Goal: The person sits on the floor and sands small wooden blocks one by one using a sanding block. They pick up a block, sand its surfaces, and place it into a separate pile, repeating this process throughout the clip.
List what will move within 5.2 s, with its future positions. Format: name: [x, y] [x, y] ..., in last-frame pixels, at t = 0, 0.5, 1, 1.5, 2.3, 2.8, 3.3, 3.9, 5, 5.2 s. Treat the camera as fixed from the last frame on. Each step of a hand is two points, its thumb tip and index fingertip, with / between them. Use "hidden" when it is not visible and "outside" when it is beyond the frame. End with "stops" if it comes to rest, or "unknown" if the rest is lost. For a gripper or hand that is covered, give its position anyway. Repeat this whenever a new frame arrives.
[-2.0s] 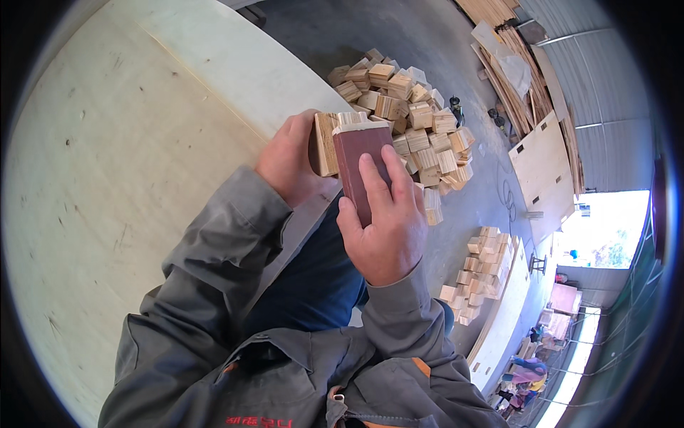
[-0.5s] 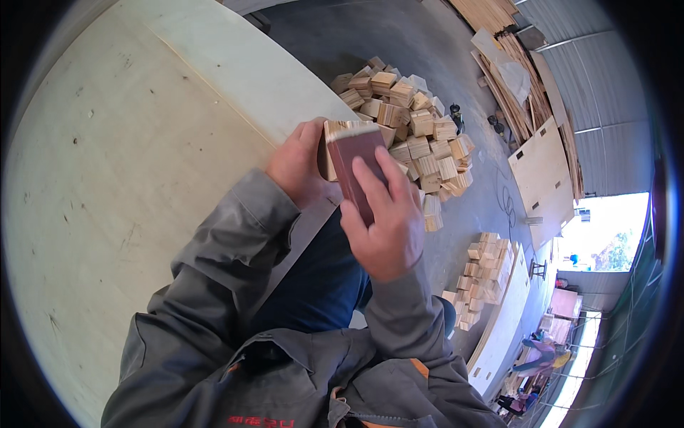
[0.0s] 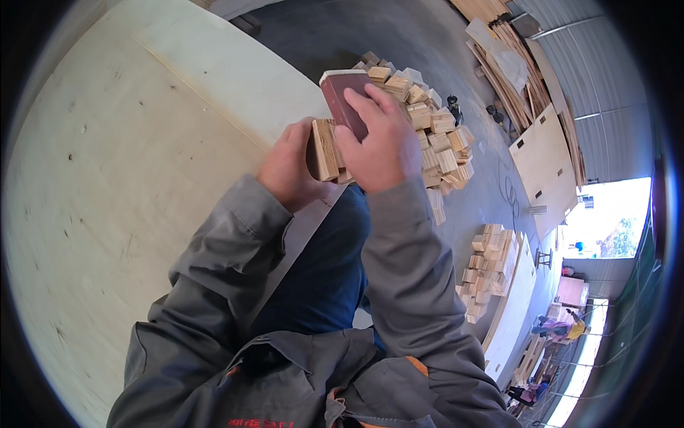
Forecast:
layered plywood block: [332, 149] [341, 146] [340, 149] [337, 150] [340, 149] [340, 149] [331, 148] [329, 148] [340, 139] [321, 157]
reddish-brown sanding block: [353, 107] [376, 200] [368, 104] [380, 173] [388, 191] [386, 190] [380, 200] [364, 119] [350, 200] [344, 138]
left hand: [332, 185]/[317, 122] [329, 188]/[316, 122] [330, 182]/[319, 123] [328, 182]/[316, 123] [324, 181]/[317, 119] [330, 191]/[336, 125] [330, 184]/[307, 119] [333, 184]/[317, 122] [336, 174]/[320, 122] [336, 178]/[323, 120]
right hand: [342, 132]/[349, 95] [363, 232]/[373, 189] [361, 124]/[370, 91] [374, 192]/[391, 153] [395, 201]/[398, 173] [387, 201]/[396, 174] [364, 228]/[384, 192] [351, 141]/[362, 106] [341, 228]/[346, 188] [337, 167]/[342, 128]

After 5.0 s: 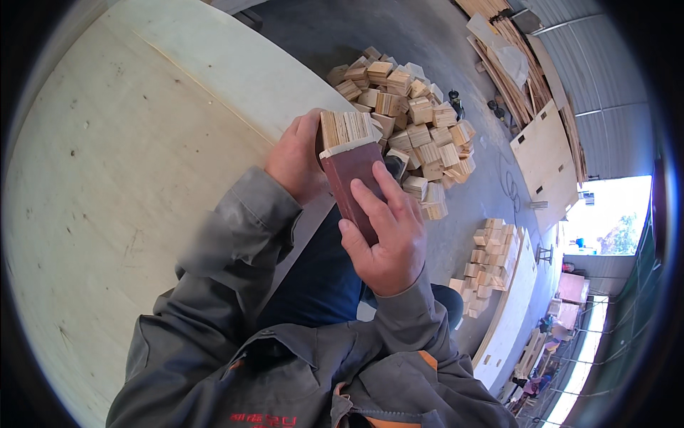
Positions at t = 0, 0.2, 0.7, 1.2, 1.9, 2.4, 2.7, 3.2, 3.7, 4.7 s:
layered plywood block: [347, 131] [328, 148] [348, 130] [339, 141] [340, 143] [350, 137] [339, 143] [352, 140] stops
reddish-brown sanding block: [359, 190] [353, 129] [359, 189] [350, 92] [352, 95] [367, 197] [361, 107] [380, 198] [373, 96] [394, 123]
right hand: [350, 219]/[356, 178] [346, 158]/[351, 119] [352, 220]/[355, 180] [344, 116]/[350, 84] [348, 119]/[353, 87] [358, 231]/[363, 192] [355, 134]/[361, 101] [369, 229]/[376, 191] [367, 113]/[374, 83] [387, 137]/[402, 111]

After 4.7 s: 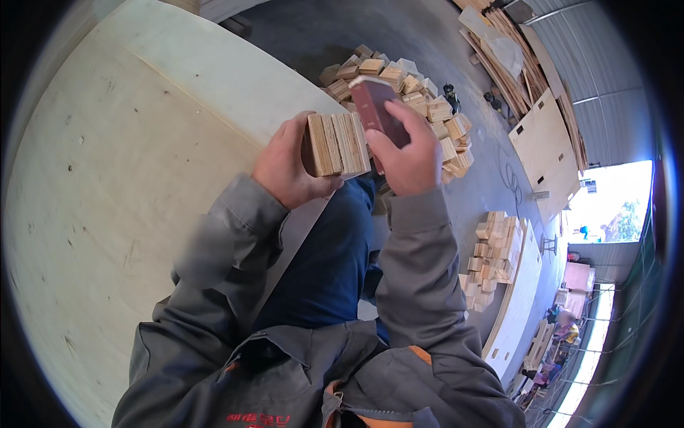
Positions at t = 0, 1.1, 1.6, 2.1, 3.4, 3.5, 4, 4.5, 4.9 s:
layered plywood block: [338, 143] [336, 143] [316, 150] [330, 143] [329, 146] [330, 148] [328, 149] [332, 145] [323, 150]
reddish-brown sanding block: [378, 120] [396, 186] [348, 148] [369, 188] [356, 103] [363, 122] [362, 144] [370, 175] [338, 107]
right hand: [372, 135]/[386, 107] [380, 210]/[407, 181] [341, 176]/[352, 143] [357, 216]/[372, 183] [351, 126]/[361, 100] [352, 147]/[364, 118] [353, 168]/[363, 136] [357, 205]/[369, 171] [330, 134]/[339, 103]

